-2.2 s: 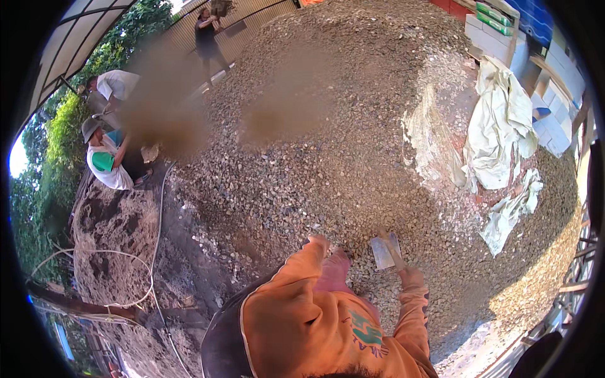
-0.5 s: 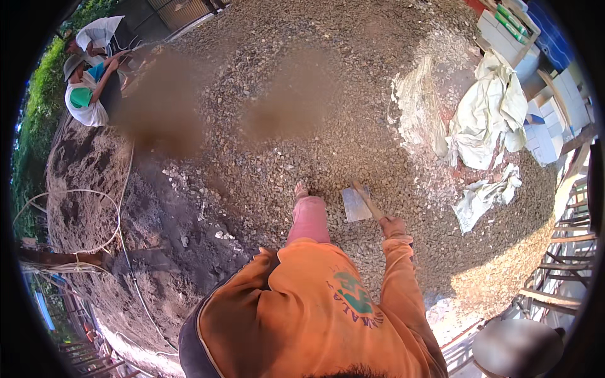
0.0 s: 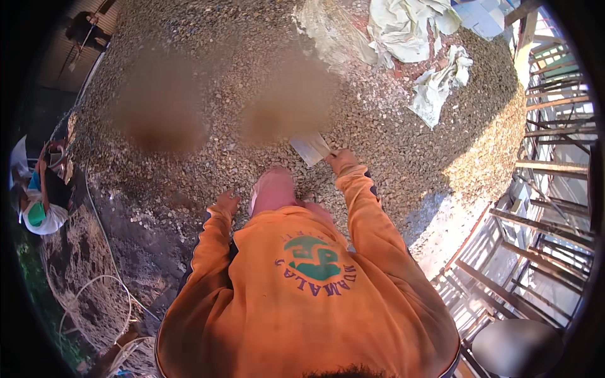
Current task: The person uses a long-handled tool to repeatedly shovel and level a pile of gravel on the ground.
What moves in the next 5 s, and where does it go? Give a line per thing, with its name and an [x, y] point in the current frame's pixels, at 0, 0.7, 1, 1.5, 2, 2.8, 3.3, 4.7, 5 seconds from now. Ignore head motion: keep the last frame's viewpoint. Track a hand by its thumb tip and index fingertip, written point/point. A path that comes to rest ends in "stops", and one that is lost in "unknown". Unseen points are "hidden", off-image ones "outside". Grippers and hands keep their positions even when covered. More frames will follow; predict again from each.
wooden-handled metal hoe: [315, 148] [334, 154] [330, 144] [316, 147] [377, 164] [384, 168] [389, 168] [387, 171] [375, 172]
left hand: [237, 198]/[229, 188] [220, 163]/[222, 159] [238, 142]/[241, 136] [260, 177]/[259, 175] [308, 226]/[302, 224] [304, 243]/[295, 239] [278, 242]/[275, 238] [293, 204]/[288, 197] [291, 217]/[291, 219]
right hand: [327, 157]/[331, 154] [305, 148]/[310, 150] [311, 150]/[315, 152] [338, 160]/[338, 156] [412, 180]/[410, 176] [408, 177]/[406, 174] [393, 185]/[393, 186] [384, 189]/[388, 191] [387, 197]/[390, 192]

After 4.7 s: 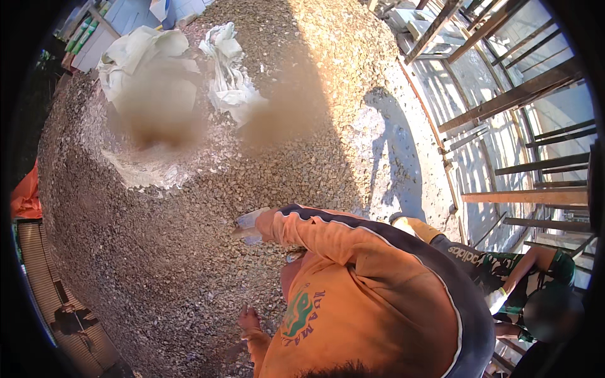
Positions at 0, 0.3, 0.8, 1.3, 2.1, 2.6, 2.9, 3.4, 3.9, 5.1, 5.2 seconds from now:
wooden-handled metal hoe: [247, 228] [246, 237] [260, 236] [270, 232] [270, 195] [336, 188] [242, 204] [237, 190] [335, 181] [291, 188] [315, 188]
left hand: [250, 307]/[246, 304] [269, 306]/[271, 307] [270, 235]/[278, 235] [263, 226]/[265, 228] [258, 194]/[260, 197] [339, 178]/[339, 181] [238, 194]/[234, 201] [246, 191]/[237, 197] [351, 169]/[347, 179] [306, 178]/[299, 185] [332, 176]/[324, 183]
right hand: [263, 240]/[269, 234] [273, 239]/[274, 229] [296, 240]/[283, 227] [345, 209]/[337, 202] [326, 192]/[330, 185] [410, 166]/[409, 157] [316, 188]/[310, 180] [288, 194]/[292, 188] [392, 170]/[396, 160] [352, 183]/[356, 175] [383, 179]/[384, 170]

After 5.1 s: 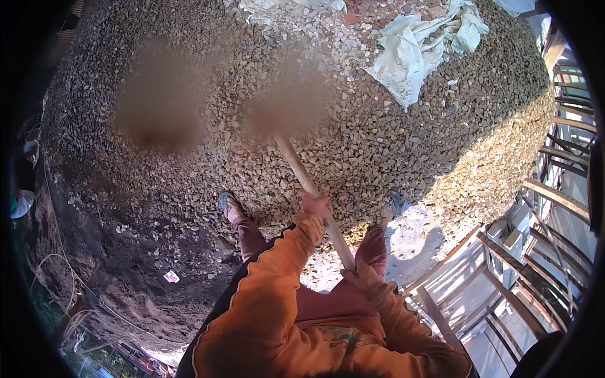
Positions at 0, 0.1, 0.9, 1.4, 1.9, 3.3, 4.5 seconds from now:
wooden-handled metal hoe: [306, 184] [318, 214] [215, 129] [303, 219] [237, 193] [219, 146] [248, 92]
left hand: [327, 197]/[314, 189] [341, 230]/[329, 221] [225, 133]/[214, 131] [324, 227]/[311, 225] [271, 201]/[263, 200] [247, 156]/[236, 157] [264, 98]/[250, 96]
right hand: [343, 272]/[353, 268] [358, 302]/[369, 296] [249, 196]/[258, 198] [353, 294]/[364, 287] [318, 257]/[328, 246] [284, 209]/[295, 203] [283, 155]/[295, 155]

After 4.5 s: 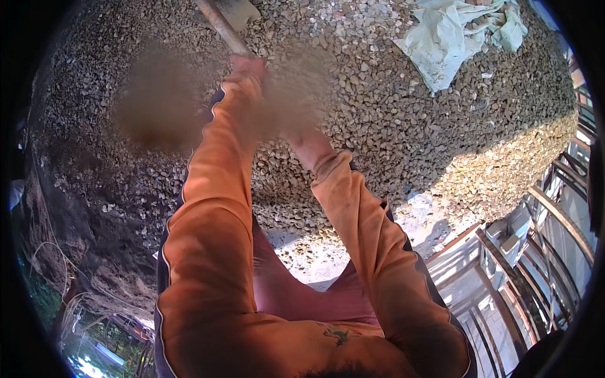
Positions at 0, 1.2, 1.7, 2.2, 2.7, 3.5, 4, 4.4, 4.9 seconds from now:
wooden-handled metal hoe: [244, 55] [169, 145] [310, 217] [188, 189] [247, 192] [205, 118] [328, 241] [205, 153] [307, 241]
left hand: [263, 63]/[246, 59] [179, 136]/[174, 137] [339, 227]/[327, 222] [207, 182]/[205, 183] [265, 185]/[266, 187] [223, 113]/[222, 118] [369, 271]/[366, 269] [228, 155]/[230, 160] [341, 256]/[338, 256]
right hand: [284, 135]/[298, 133] [215, 199]/[232, 197] [371, 310]/[383, 306] [270, 230]/[279, 219] [303, 264]/[319, 259] [258, 185]/[274, 180] [401, 329]/[409, 307] [262, 218]/[278, 214] [382, 323]/[397, 314]

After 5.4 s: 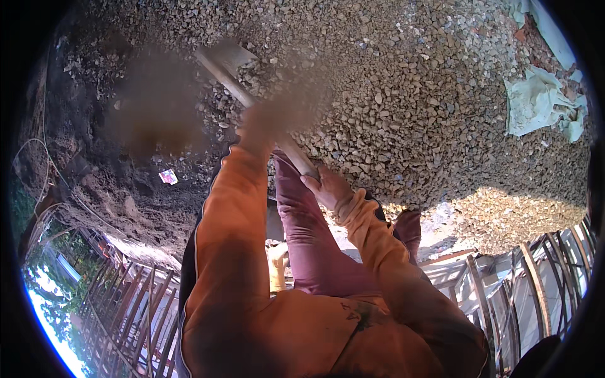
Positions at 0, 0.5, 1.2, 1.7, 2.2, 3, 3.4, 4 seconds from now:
wooden-handled metal hoe: [251, 104] [404, 221] [431, 206] [407, 77] [431, 238] [345, 87] [313, 53] [317, 52]
left hand: [274, 107]/[272, 111] [427, 244]/[424, 244] [434, 214]/[430, 217] [407, 98]/[403, 95] [433, 262]/[432, 256] [261, 92]/[267, 87] [181, 156]/[181, 152] [186, 158]/[189, 152]
right hand: [306, 180]/[320, 175] [432, 318]/[443, 316] [431, 294]/[434, 291] [418, 177]/[419, 175] [421, 320]/[430, 317] [385, 145]/[394, 123] [381, 82]/[396, 76] [383, 94]/[392, 85]

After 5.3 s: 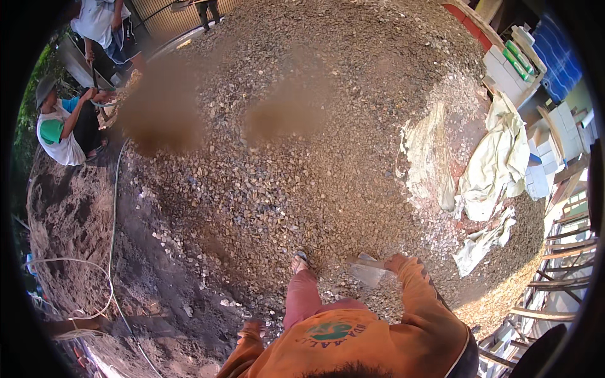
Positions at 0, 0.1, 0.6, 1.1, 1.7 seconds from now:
wooden-handled metal hoe: [370, 266] [373, 257] [351, 209] [357, 210] [360, 207]
left hand: [258, 316]/[260, 317] [244, 301]/[245, 301] [226, 280]/[228, 280] [300, 240]/[298, 243] [334, 240]/[325, 238]
right hand: [387, 269]/[389, 267] [387, 262]/[389, 260] [350, 216]/[353, 215] [339, 214]/[342, 218] [349, 214]/[352, 218]

